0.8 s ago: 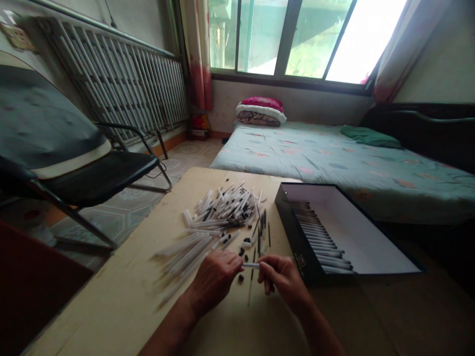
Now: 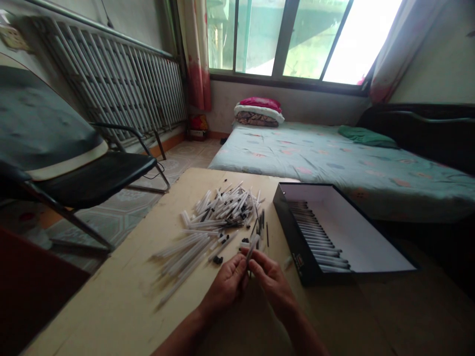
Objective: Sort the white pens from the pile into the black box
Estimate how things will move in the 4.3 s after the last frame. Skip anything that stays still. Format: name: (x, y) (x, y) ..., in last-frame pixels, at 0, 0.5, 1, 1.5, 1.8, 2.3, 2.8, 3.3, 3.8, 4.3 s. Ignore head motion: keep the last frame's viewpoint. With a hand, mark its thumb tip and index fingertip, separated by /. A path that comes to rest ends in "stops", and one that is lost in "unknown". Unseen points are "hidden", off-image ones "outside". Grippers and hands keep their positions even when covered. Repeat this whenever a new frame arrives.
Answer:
white pen: (252, 250) (241, 253) (239, 260) (239, 265) (255, 251) (327, 263) hidden hidden hidden hidden
white pen: hidden hidden hidden hidden hidden hidden hidden hidden (223, 246) (203, 238)
left hand: (248, 259)/(255, 270) (231, 247)/(239, 244) (232, 245)/(236, 251) (234, 247)/(238, 257) (220, 244)/(222, 237) (205, 239)/(209, 237) (201, 239)/(205, 238) (199, 238)/(202, 235) (222, 247)/(224, 243) (213, 241)/(211, 235)
right hand: (253, 259)/(243, 250) (246, 266)/(240, 268) (245, 269)/(242, 273) (241, 266)/(236, 285) (259, 256)/(251, 258) (339, 265)/(333, 265) (321, 235)/(316, 237) (241, 244)/(231, 241) (242, 241)/(235, 240) (247, 276)/(252, 279)

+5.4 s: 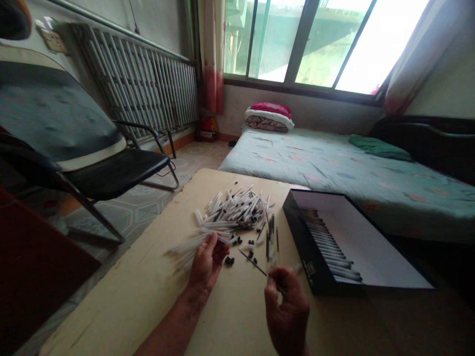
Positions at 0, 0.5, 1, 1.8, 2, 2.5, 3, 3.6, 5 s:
white pen: (217, 237) (220, 239) (223, 239) (220, 236) (220, 236) (223, 239) (230, 241) stops
small black pen tip: hidden hidden hidden (254, 244) (254, 241) (254, 243) (252, 252) (250, 253) (252, 256)
left hand: (218, 234)/(219, 236) (223, 237)/(224, 238) (223, 240)/(226, 237) (222, 236)/(223, 236) (222, 236)/(222, 236) (225, 237)/(226, 237) (233, 242)/(232, 240) (234, 243)/(233, 241) (237, 245)/(236, 244)
right hand: (272, 280)/(270, 282) (268, 271)/(266, 275) (264, 246)/(257, 249) (256, 247)/(252, 245) (261, 244)/(252, 241) (257, 244)/(255, 245) (254, 254)/(253, 252) (251, 256)/(251, 253) (254, 258)/(250, 269)

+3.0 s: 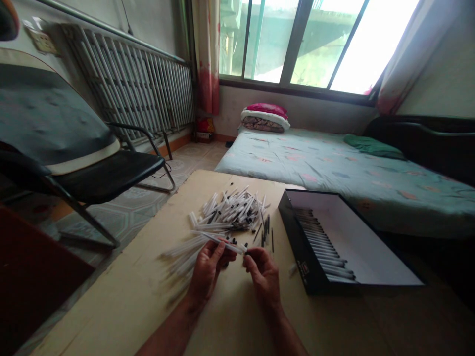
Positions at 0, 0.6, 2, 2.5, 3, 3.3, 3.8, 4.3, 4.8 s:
white pen: (224, 243) (224, 244) (227, 246) (227, 245) (227, 246) (227, 246) (229, 247) (265, 240) (265, 240)
left hand: (226, 244)/(226, 242) (228, 245)/(227, 243) (231, 247)/(230, 246) (229, 246)/(229, 245) (231, 246)/(229, 246) (231, 246)/(230, 245) (232, 248)/(231, 247) (243, 252)/(245, 250) (246, 251)/(248, 253)
right hand: (248, 256)/(248, 254) (245, 257)/(246, 255) (248, 259)/(244, 270) (247, 261)/(243, 261) (248, 259)/(243, 266) (248, 260)/(243, 262) (250, 259)/(245, 272) (265, 253)/(258, 249) (265, 253)/(260, 249)

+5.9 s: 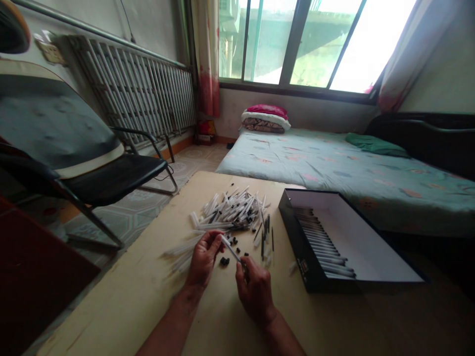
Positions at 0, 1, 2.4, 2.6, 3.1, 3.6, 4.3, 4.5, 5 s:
white pen: (234, 252) (232, 255) (325, 254) hidden hidden hidden hidden hidden hidden
left hand: (223, 237)/(221, 234) (225, 237)/(228, 237) (217, 236)/(217, 231) (216, 236)/(215, 231) (215, 237)/(216, 233) (211, 238)/(211, 233) (209, 236)/(209, 231) (208, 239)/(209, 240) (213, 254)/(215, 252)
right hand: (240, 266)/(236, 267) (237, 258)/(233, 275) (335, 253)/(325, 255) (333, 246)/(325, 248) (271, 248)/(266, 248) (233, 241)/(226, 240) (248, 246)/(243, 244) (245, 251)/(238, 250) (259, 248)/(253, 246)

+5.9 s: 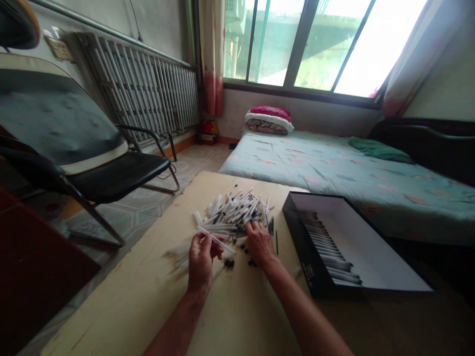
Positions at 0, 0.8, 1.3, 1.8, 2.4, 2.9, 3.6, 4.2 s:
white pen: (215, 239) (224, 243) (219, 239) (224, 241) (231, 244) stops
thin black ink refill: (249, 229) (267, 255) hidden hidden hidden hidden hidden hidden
left hand: (212, 233)/(210, 237) (224, 241)/(225, 241) (217, 241)/(218, 238) (220, 238)/(221, 239) (231, 241)/(229, 242) stops
right hand: (253, 234)/(246, 234) (257, 256)/(259, 252) (265, 255)/(262, 252) (255, 261)/(251, 260) (253, 260)/(254, 256) (254, 259)/(253, 256) (255, 257)/(253, 257) (258, 257)/(252, 266)

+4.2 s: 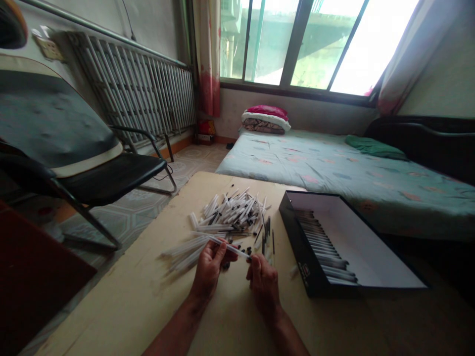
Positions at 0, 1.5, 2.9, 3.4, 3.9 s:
white pen: (229, 247) (230, 247) (230, 248) (259, 241) (252, 244)
left hand: (229, 243)/(225, 243) (228, 244)/(225, 244) (233, 247)/(230, 246) (234, 246)/(240, 244) (236, 241)/(240, 240)
right hand: (254, 258)/(248, 267) (251, 258)/(247, 267) (247, 262)/(245, 254) (264, 254)/(259, 253) (260, 259)/(255, 258)

